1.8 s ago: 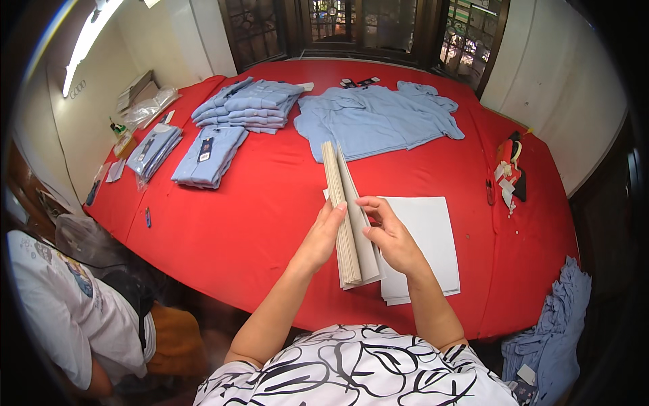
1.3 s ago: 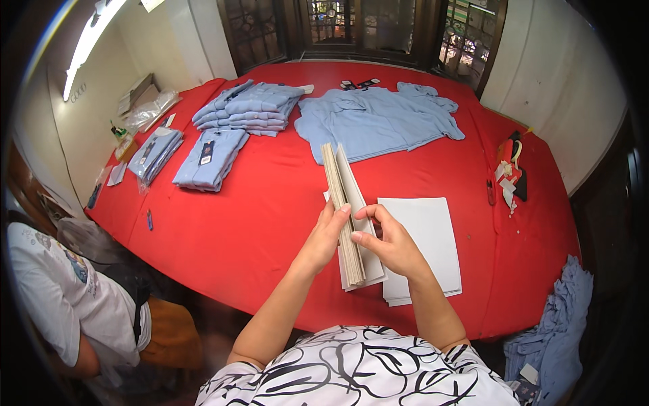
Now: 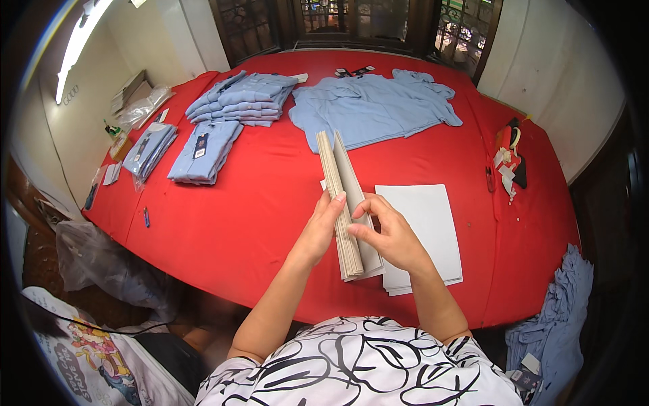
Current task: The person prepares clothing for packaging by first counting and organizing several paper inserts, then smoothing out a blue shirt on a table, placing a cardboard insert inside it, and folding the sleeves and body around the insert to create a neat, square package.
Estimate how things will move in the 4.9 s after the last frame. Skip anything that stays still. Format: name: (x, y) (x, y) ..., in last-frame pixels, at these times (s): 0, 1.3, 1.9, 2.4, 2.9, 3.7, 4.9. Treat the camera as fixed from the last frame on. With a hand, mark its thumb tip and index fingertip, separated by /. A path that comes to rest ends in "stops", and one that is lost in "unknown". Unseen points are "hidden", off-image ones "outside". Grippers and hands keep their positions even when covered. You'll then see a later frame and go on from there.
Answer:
left hand: (339, 194)/(341, 184) (336, 193)/(336, 183) (342, 194)/(339, 184) (345, 193)/(341, 181) (339, 193)/(339, 184) (339, 194)/(338, 183) (329, 205)/(317, 176)
right hand: (351, 228)/(359, 217) (347, 239)/(359, 222) (355, 240)/(368, 221) (372, 225)/(370, 219) (373, 226)/(369, 219) (349, 245)/(361, 225) (373, 230)/(377, 213)

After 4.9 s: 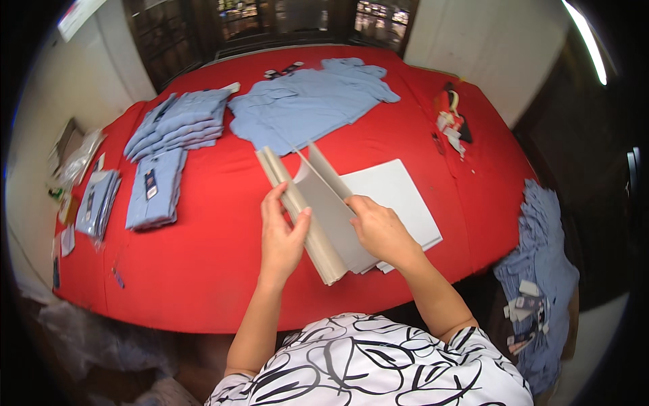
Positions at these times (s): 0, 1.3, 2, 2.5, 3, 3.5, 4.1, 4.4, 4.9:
stack of cardboard inserts: (316, 215) (291, 195) (294, 198) (289, 227) (297, 210) (268, 222) (277, 224) (278, 222) (267, 233)
left hand: (307, 210)/(286, 185) (263, 215)/(270, 200) (248, 190)/(252, 183) (276, 214)/(301, 216) (294, 232)/(281, 205) (261, 256)/(262, 227) (275, 256)/(271, 237) (276, 254)/(274, 236) (281, 256)/(257, 225)
right hand: (354, 221)/(352, 204) (342, 223)/(336, 194) (340, 211)/(348, 183) (306, 253)/(295, 233) (291, 226)/(309, 226) (261, 251)/(268, 238) (281, 253)/(277, 237) (284, 268)/(281, 233) (279, 278)/(277, 235)

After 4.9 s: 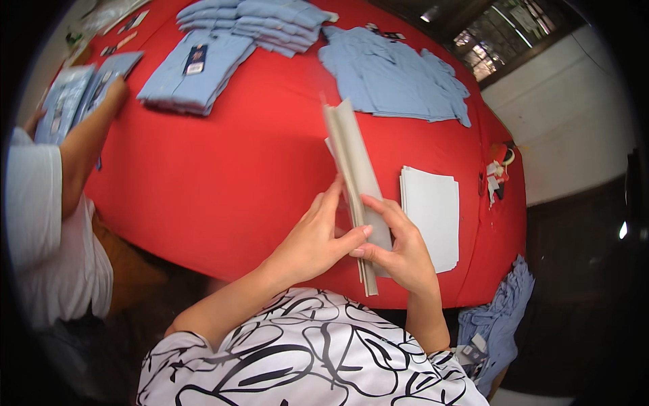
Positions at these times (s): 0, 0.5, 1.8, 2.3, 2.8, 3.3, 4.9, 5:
stack of cardboard inserts: (356, 193) (393, 180) (388, 183) (389, 183) (385, 183) (373, 185) (396, 185) (400, 186)
bunch of white paper inserts: hidden hidden hidden hidden hidden (437, 177) (451, 223) (451, 223)
left hand: (366, 228)/(336, 173) (412, 200)/(373, 155) (399, 190)/(374, 160) (398, 191)/(376, 163) (396, 191)/(376, 167) (389, 191)/(365, 166) (402, 192)/(366, 166) unknown
right hand: (352, 251)/(364, 199) (402, 217)/(401, 184) (403, 213)/(399, 184) (417, 199)/(420, 202) (420, 198)/(433, 179) (461, 198)/(466, 187) (421, 216)/(410, 212) (421, 215)/(410, 213)

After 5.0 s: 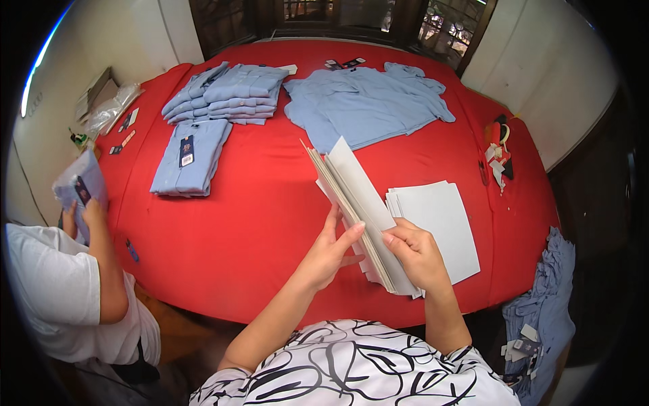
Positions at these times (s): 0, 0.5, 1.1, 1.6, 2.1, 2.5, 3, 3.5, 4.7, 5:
stack of cardboard inserts: (359, 216) (357, 216) (356, 219) (354, 210) (342, 224) (342, 224) (362, 221) (352, 213) (351, 214) (344, 216)
bunch of white paper inserts: hidden hidden hidden hidden (420, 211) (435, 231) stops
right hand: (385, 237)/(378, 237) (381, 242)/(374, 233) (384, 237)/(377, 231) (379, 250)/(377, 247) (458, 220)/(460, 198) (424, 233)/(427, 209) (391, 245)/(376, 211) (382, 247)/(380, 241) (388, 229)/(388, 224) (378, 230)/(375, 220)

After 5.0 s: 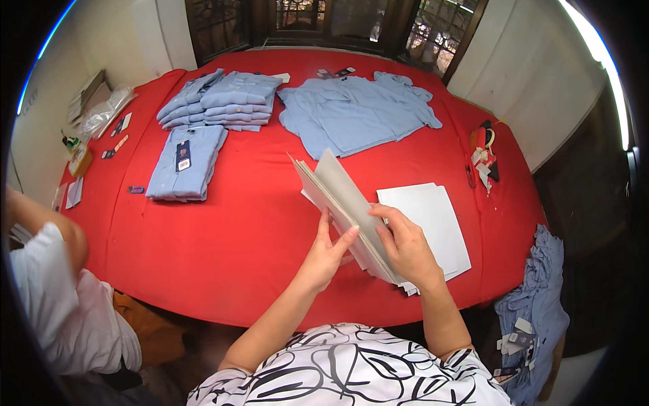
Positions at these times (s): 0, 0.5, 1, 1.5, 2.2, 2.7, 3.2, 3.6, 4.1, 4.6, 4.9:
stack of cardboard inserts: (343, 216) (342, 216) (324, 203) (343, 214) (342, 217) (335, 210) (338, 206) (340, 211) (341, 208) (346, 210) (340, 206)
left hand: (356, 225)/(328, 208) (350, 226)/(321, 209) (334, 225)/(318, 206) (342, 226)/(323, 207) (343, 224)/(316, 209) stops
right hand: (377, 227)/(373, 218) (372, 239)/(370, 233) (349, 238)/(349, 239) (372, 231)/(364, 208) (370, 224)/(366, 218) (361, 234)/(360, 231) (361, 233)/(354, 226) (369, 223)/(371, 228) (362, 229)/(362, 228) (371, 219)/(363, 211) (358, 229)/(357, 224)

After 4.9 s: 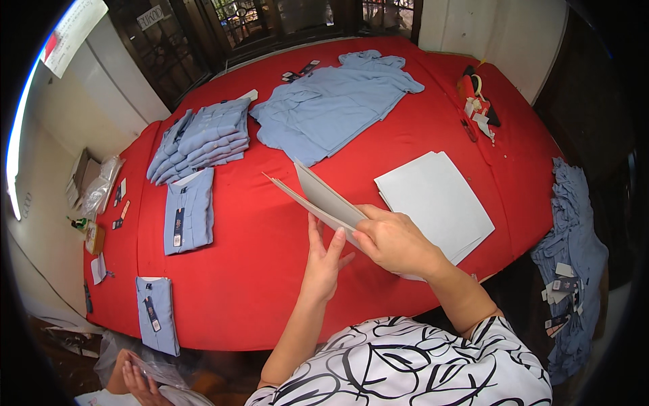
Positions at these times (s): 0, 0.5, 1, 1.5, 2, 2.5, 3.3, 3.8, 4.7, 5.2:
stack of cardboard inserts: (333, 214) (329, 228) (327, 234) (325, 232) (329, 229) (326, 221) (331, 221) (331, 221) (327, 221) (286, 188)
bunch of white paper inserts: hidden (383, 180) (389, 205) (441, 200) stops
left hand: (340, 228)/(313, 213) (333, 230)/(305, 218) (331, 234)/(307, 214) (337, 232)/(311, 217) (326, 227)/(308, 214) (335, 223)/(314, 211) (334, 223)/(312, 211) (328, 228)/(310, 214) (325, 228)/(335, 214) (260, 241)/(251, 216)
right hand: (355, 236)/(354, 228) (422, 189)/(424, 188) (418, 214)/(413, 168) (427, 211)/(429, 181) (359, 236)/(342, 213) (359, 239)/(361, 241) (356, 234)/(359, 234) (357, 224)/(363, 223) (341, 242)/(344, 221) (346, 232)/(364, 178)

